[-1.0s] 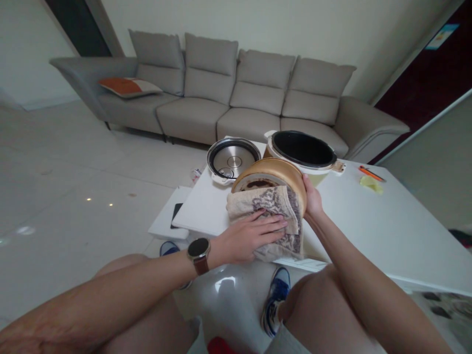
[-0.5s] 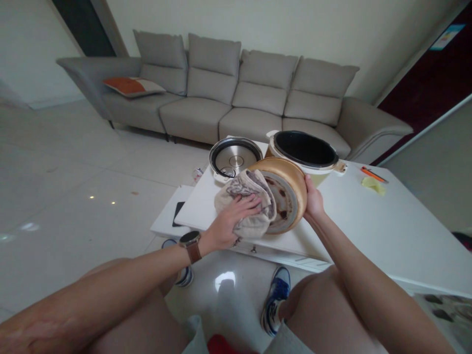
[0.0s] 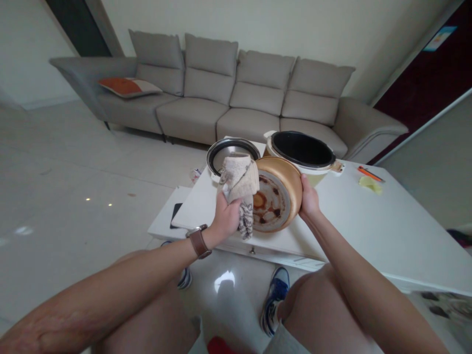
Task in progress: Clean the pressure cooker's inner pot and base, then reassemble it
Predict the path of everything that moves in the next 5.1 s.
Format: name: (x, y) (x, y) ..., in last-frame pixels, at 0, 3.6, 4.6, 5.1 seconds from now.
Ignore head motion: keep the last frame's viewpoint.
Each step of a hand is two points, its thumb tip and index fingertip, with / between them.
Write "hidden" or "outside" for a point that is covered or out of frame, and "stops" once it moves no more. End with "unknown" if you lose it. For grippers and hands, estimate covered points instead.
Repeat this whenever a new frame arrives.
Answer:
gold inner pot: (271, 195) (263, 200) (264, 201) (254, 198)
beige patterned towel: hidden (343, 206) (291, 184) (284, 183)
right hand: (302, 174)/(294, 180) (386, 208)/(345, 198) (294, 205)/(281, 185) (285, 201)/(276, 181)

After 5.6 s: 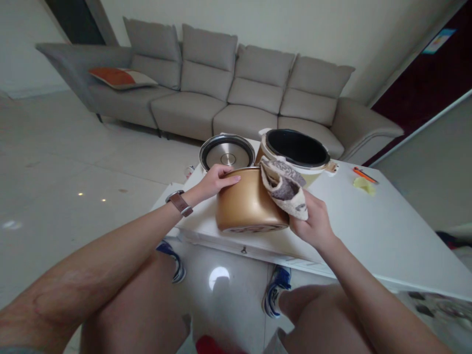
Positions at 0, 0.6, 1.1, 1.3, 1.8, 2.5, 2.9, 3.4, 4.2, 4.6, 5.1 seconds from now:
gold inner pot: (251, 201) (253, 202) (252, 202) (252, 202) (254, 203) (249, 206) (256, 205) (240, 210) (251, 208) (255, 207) (247, 211)
beige patterned towel: (284, 184) (294, 187) (288, 185) (295, 187) (290, 187) (281, 195) (289, 189) (273, 203) (287, 196) (292, 191) (280, 198)
left hand: (242, 179)/(233, 185) (241, 178)/(234, 184) (244, 179)/(236, 185) (244, 179)/(236, 185) (243, 180)/(237, 184) (243, 190)/(232, 196) (246, 189)/(233, 195) (245, 190)/(232, 194) (249, 189)/(235, 195) (241, 195)/(237, 195) (248, 195)/(243, 195)

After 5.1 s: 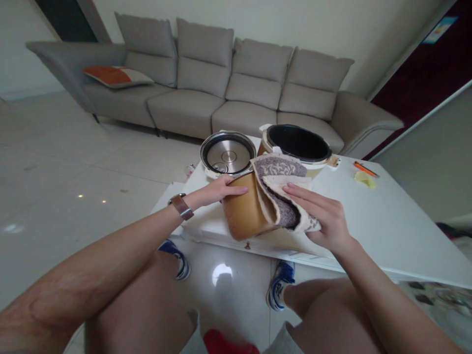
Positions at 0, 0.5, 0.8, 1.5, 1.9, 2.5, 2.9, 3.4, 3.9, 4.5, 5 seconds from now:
beige patterned towel: (283, 193) (294, 187) (281, 196) (292, 191) (286, 190) (290, 196) (291, 192) (291, 207) (296, 192) (292, 198) (296, 192)
right hand: (296, 216)/(283, 198) (303, 204)/(293, 186) (289, 225)/(277, 206) (300, 214)/(291, 196) (296, 214)/(284, 197) (304, 234)/(288, 212) (298, 217)/(287, 194) (311, 249)/(287, 218) (304, 212)/(292, 193) (300, 235)/(285, 209) (303, 212)/(291, 193)

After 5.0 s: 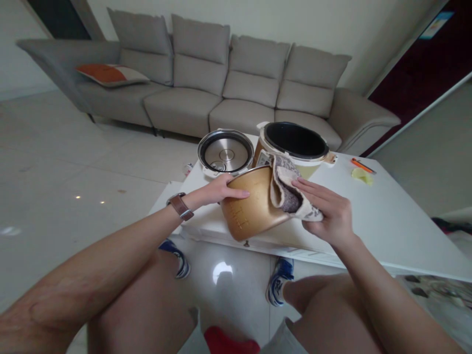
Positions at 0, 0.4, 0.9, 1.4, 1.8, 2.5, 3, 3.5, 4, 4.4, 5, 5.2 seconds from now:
gold inner pot: (255, 203) (249, 204) (252, 204) (258, 202) (255, 205) (250, 206) (253, 205) (259, 203) (245, 208) (259, 203) (251, 206) (254, 204)
beige patterned towel: (293, 189) (287, 197) (288, 189) (296, 187) (294, 195) (286, 192) (290, 191) (295, 188) (281, 193) (295, 183) (276, 185) (284, 181)
left hand: (250, 196)/(246, 189) (251, 197)/(248, 191) (252, 195)/(246, 190) (244, 204)/(246, 190) (246, 202)/(244, 193) (250, 200)/(247, 193) (250, 200)/(248, 192) (241, 208)/(244, 191) (245, 207)/(248, 191) (244, 208)/(249, 188) (243, 207)/(247, 192) (240, 206)/(246, 188)
right hand: (300, 209)/(288, 191) (296, 230)/(281, 208) (296, 211)/(284, 193) (307, 206)/(293, 187) (301, 214)/(287, 197) (293, 218)/(281, 200) (299, 209)/(285, 194) (303, 204)/(290, 186) (287, 220)/(273, 202) (299, 194)/(289, 182) (284, 202)/(267, 188) (292, 195)/(276, 179)

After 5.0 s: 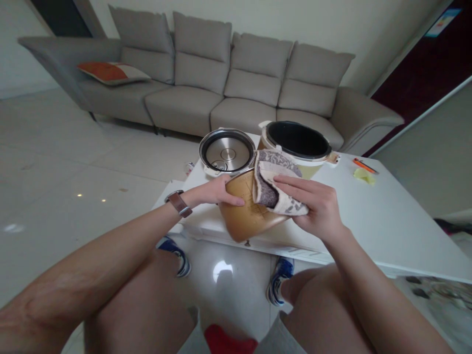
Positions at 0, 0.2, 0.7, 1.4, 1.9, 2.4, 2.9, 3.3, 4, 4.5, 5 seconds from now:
gold inner pot: (252, 206) (256, 203) (253, 213) (258, 203) (246, 209) (257, 205) (256, 206) (242, 209) (254, 200) (248, 202) (256, 200)
beige patterned towel: (278, 184) (286, 180) (276, 181) (295, 184) (284, 201) (299, 188) (295, 184) (276, 190) (293, 183) (281, 185) (296, 184)
left hand: (244, 207)/(248, 191) (242, 205)/(248, 187) (249, 207)/(251, 194) (249, 203)/(250, 192) (248, 207)/(248, 196) (251, 203)/(246, 192) (242, 213)/(247, 198) (246, 206)/(248, 191) (244, 199)/(241, 193) (246, 197)/(243, 188) (234, 204)/(238, 192)
right hand: (286, 201)/(270, 187) (294, 195)/(279, 178) (278, 201)/(263, 185) (301, 202)/(290, 182) (296, 248)/(278, 218) (303, 204)/(293, 191) (299, 198)/(289, 185) (282, 219)/(266, 201) (300, 201)/(286, 182) (289, 209)/(272, 191) (303, 197)/(291, 186)

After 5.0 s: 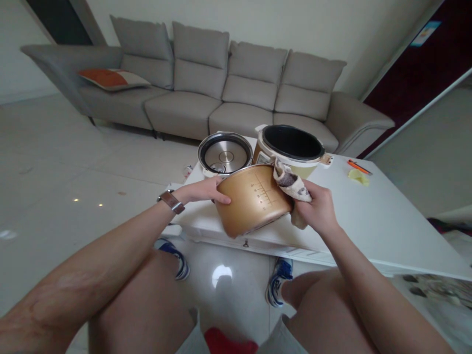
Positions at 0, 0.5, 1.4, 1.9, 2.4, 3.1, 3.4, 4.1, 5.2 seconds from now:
gold inner pot: (253, 201) (246, 204) (256, 203) (242, 209) (255, 205) (251, 206) (255, 204) (252, 204) (249, 199)
beige patterned towel: (291, 185) (277, 187) (291, 182) (275, 190) (286, 184) (277, 183) (284, 182) (281, 185) (280, 175)
left hand: (232, 205)/(235, 193) (243, 199)/(243, 189) (237, 206)/(243, 193) (242, 207)/(243, 193) (244, 206)/(247, 193) (241, 214)/(249, 194) (239, 216)/(253, 192) (245, 198)/(238, 195) (226, 165)/(231, 168)
right hand: (298, 196)/(286, 186) (285, 210)/(267, 196) (297, 195)/(286, 179) (282, 213)/(265, 202) (296, 198)/(281, 180) (290, 202)/(271, 185) (294, 198)/(279, 179) (294, 208)/(278, 185) (283, 186)/(282, 166)

